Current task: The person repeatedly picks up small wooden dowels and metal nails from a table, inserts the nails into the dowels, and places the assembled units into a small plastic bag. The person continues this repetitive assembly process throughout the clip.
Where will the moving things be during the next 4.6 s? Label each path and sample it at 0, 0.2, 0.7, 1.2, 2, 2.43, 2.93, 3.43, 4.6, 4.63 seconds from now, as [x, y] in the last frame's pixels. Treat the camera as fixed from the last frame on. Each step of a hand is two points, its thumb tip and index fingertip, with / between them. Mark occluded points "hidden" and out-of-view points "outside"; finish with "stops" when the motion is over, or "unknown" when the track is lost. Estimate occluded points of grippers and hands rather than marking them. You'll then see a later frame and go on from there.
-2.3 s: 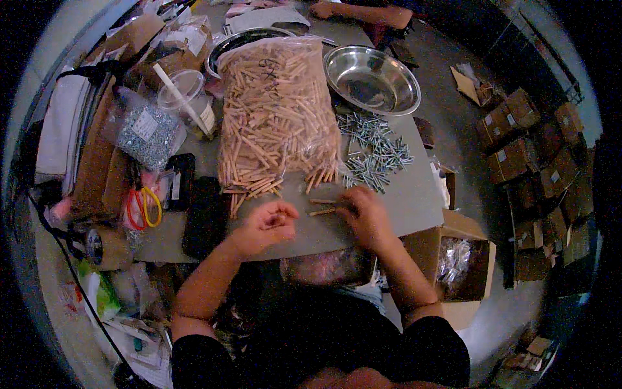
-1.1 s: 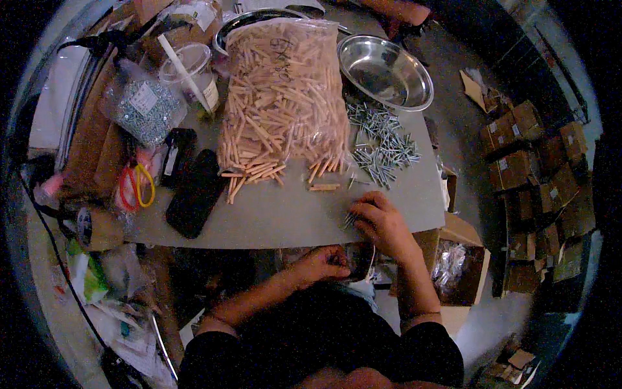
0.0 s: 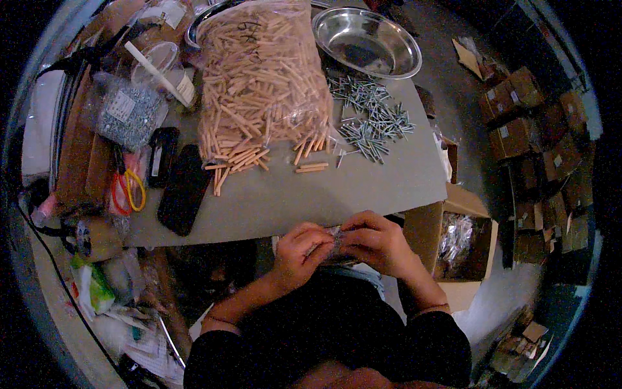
small clear plastic bag: [332, 241] [333, 241] [394, 238] hidden hidden hidden hidden hidden hidden hidden
small clear plastic bag: hidden hidden hidden hidden hidden [316, 243] [315, 246] [332, 244] [344, 243] [344, 242]
wooden dowel: [311, 170] [311, 170] [311, 170] [311, 170] [304, 169] [321, 195] [357, 223] [353, 237] hidden hidden
left hand: [329, 246]/[327, 239] [330, 248]/[328, 242] [338, 253]/[337, 246] [353, 228]/[356, 213] [353, 238]/[352, 226] [322, 242]/[325, 238] [328, 252]/[323, 252] [347, 251]/[336, 243] [357, 255]/[351, 250] [358, 253]/[352, 248]
right hand: [345, 254]/[347, 243] [345, 252]/[346, 239] [407, 241]/[414, 236] [436, 220]/[442, 214] [330, 179]/[325, 169] [338, 200]/[333, 191] [371, 226]/[366, 217] [365, 242]/[371, 236] [383, 191]/[383, 178] [380, 195]/[378, 182]

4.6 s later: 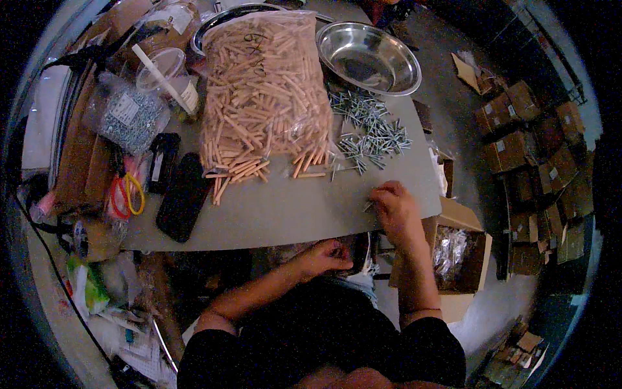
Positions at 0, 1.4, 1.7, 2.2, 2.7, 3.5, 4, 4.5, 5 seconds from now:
small clear plastic bag: [339, 254] [404, 240] [447, 248] hidden hidden hidden hidden hidden hidden
small clear plastic bag: hidden hidden hidden hidden hidden [300, 256] [309, 260] [321, 265] [326, 261]
wooden dowel: [310, 175] [310, 175] [310, 175] [310, 175] [308, 175] [340, 221] [341, 225] [337, 241] hidden
left hand: [352, 265]/[347, 260] [342, 271]/[339, 267] [343, 239]/[346, 229] [337, 241]/[340, 229] [295, 255]/[294, 240] [301, 259]/[302, 253] [282, 246]/[286, 243] [318, 273]/[313, 275] [342, 273]/[341, 257]
right hand: [375, 209]/[374, 196] [421, 245]/[428, 242] [449, 237]/[457, 233] [375, 220]/[381, 206] [322, 187]/[313, 173] [348, 232]/[343, 218] [345, 232]/[339, 213] [343, 238]/[341, 222] [331, 260]/[330, 255]

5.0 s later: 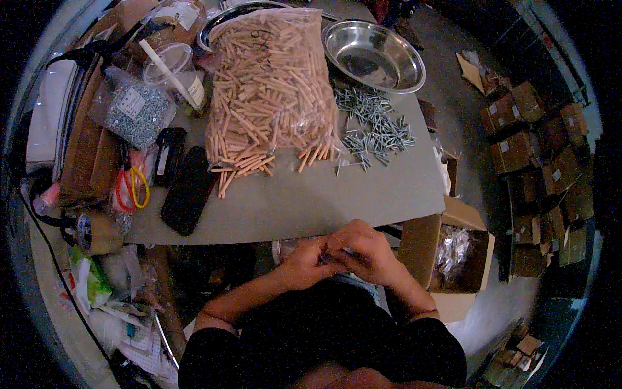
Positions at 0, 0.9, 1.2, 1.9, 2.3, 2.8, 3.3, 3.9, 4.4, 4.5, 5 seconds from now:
small clear plastic bag: [330, 256] [333, 260] [333, 259] [353, 246] [347, 253] [340, 245] [440, 239] hidden hidden hidden hidden
small clear plastic bag: hidden hidden hidden hidden hidden hidden hidden hidden [314, 267] [316, 255] [324, 253]
wooden dowel: [303, 163] [303, 163] [303, 163] [303, 163] [303, 163] [303, 163] [303, 163] [303, 163] [321, 199] [327, 205] [348, 237]
few metal screws: hidden [370, 172] [381, 181] [361, 224] [346, 252] hidden hidden hidden hidden hidden hidden
left hand: [345, 268]/[345, 252] [347, 273]/[342, 260] [347, 271]/[340, 258] [364, 260]/[363, 250] [360, 271]/[366, 245] [337, 247]/[333, 242] [326, 262]/[329, 254] [312, 242]/[311, 229] [322, 263]/[321, 260] [321, 265]/[319, 262] [333, 263]/[328, 257]
right hand: [335, 255]/[334, 249] [380, 179]/[382, 170] [390, 186]/[391, 179] [371, 225]/[363, 218] [363, 257]/[354, 251] [345, 248]/[348, 242] [441, 246]/[449, 247] [336, 188]/[327, 175] [331, 228]/[318, 213] [338, 238]/[325, 223] [354, 237]/[358, 232]

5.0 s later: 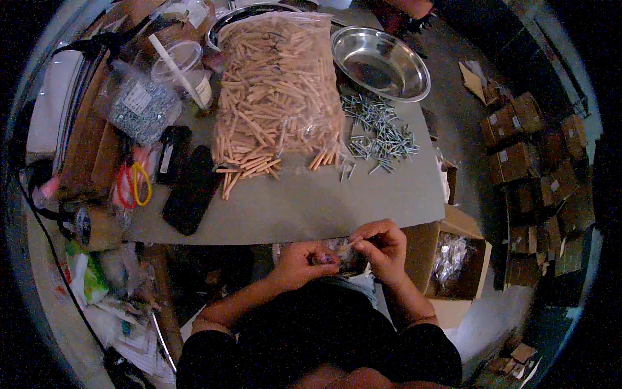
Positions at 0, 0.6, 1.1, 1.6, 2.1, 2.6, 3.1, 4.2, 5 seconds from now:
small clear plastic bag: [326, 258] [331, 261] [330, 263] [338, 256] [339, 256] [341, 262] [341, 264] [351, 268] [409, 230]
few metal screws: hidden [379, 167] [388, 171] [376, 188] [362, 220] [342, 260] [339, 263] hidden hidden
left hand: [334, 267]/[329, 262] [346, 271]/[339, 264] [349, 275]/[337, 266] [351, 273]/[346, 262] [357, 269]/[362, 255] [351, 283]/[360, 263] [348, 292]/[362, 251] [348, 267]/[343, 262] [315, 175]/[316, 169]
right hand: [357, 242]/[361, 238] [384, 174]/[384, 165] [390, 174]/[393, 166] [379, 189]/[376, 179] [349, 261]/[334, 250] [352, 267]/[343, 254] [352, 272]/[344, 259] [356, 274]/[354, 265] [402, 233]/[408, 223]

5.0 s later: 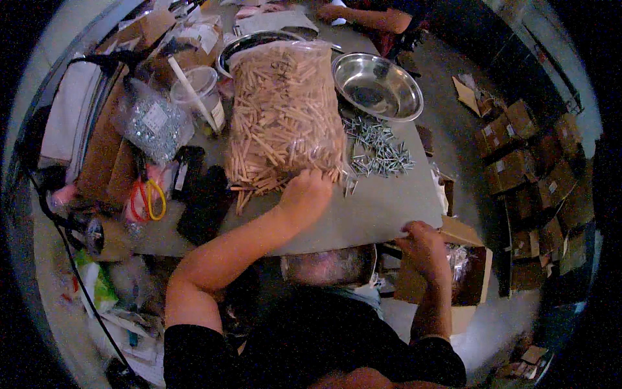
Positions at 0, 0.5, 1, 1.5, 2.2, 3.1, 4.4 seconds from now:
wooden dowel: hidden [328, 199] [330, 202] hidden hidden [311, 224] [311, 224]
handful of wooden dowels: hidden hidden hidden [318, 165] [303, 189] stops
left hand: [319, 192]/[320, 186] [324, 228]/[328, 219] [335, 236]/[340, 222] [307, 200]/[310, 192] [300, 219]/[301, 184] [304, 236]/[270, 188] [316, 273]/[310, 264]
right hand: [403, 242]/[407, 232] [339, 222]/[333, 210] [463, 202]/[468, 194] [322, 186]/[318, 160] [319, 216]/[309, 193] [355, 209]/[357, 186] [353, 286]/[349, 281]

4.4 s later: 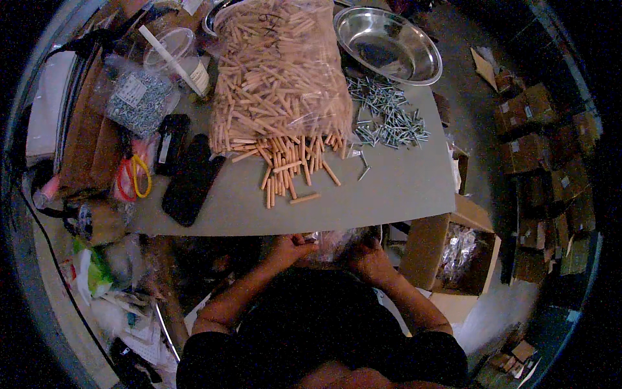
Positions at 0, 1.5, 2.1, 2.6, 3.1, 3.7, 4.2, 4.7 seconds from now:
small clear plastic bag: [317, 242] [355, 256] [353, 248] [352, 258] [351, 250] [354, 248] [352, 244] [355, 256]
wooden dowel: [304, 198] [376, 250] hidden hidden hidden hidden hidden hidden
few metal screws: hidden hidden hidden [385, 177] [386, 187] [354, 191] [346, 216] hidden
left hand: [314, 248]/[309, 238] [354, 259]/[353, 254] [364, 263]/[363, 246] [347, 267]/[347, 265] [361, 265]/[357, 251] [362, 262]/[355, 251] [361, 260]/[360, 252] [365, 281]/[375, 242]
right hand: [354, 263]/[350, 257] [380, 248]/[382, 240] [392, 188]/[395, 180] [391, 189]/[392, 183] [393, 198]/[390, 186] [368, 205]/[353, 192] [362, 224]/[349, 210] [365, 270]/[360, 261]

